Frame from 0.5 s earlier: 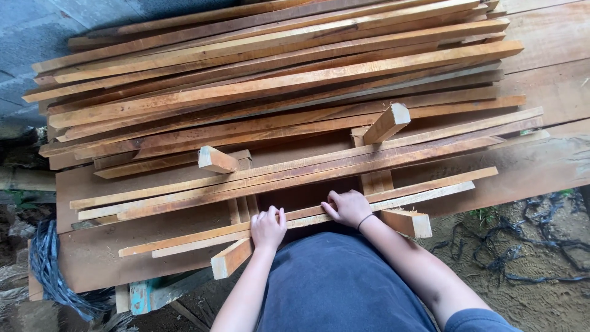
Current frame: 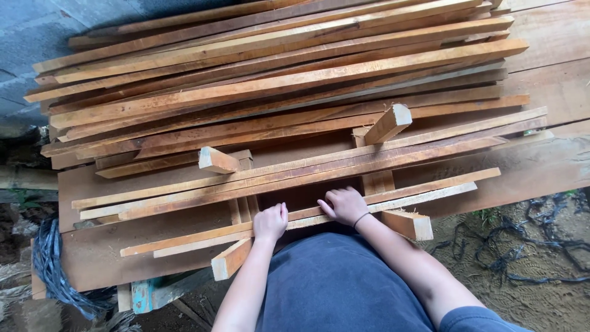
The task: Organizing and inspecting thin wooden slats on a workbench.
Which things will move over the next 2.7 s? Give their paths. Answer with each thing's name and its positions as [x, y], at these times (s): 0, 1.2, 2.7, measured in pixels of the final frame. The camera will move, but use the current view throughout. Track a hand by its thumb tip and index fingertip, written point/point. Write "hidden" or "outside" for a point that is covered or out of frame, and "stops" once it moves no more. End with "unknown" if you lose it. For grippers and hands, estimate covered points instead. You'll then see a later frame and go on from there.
reddish-brown wooden slat: [311, 177] [308, 203] [313, 207]
left hand: [282, 205]/[279, 217] [289, 203]/[281, 208] [284, 208]/[281, 191]
right hand: [321, 202]/[331, 203] [322, 200]/[323, 195] [326, 201]/[329, 184]

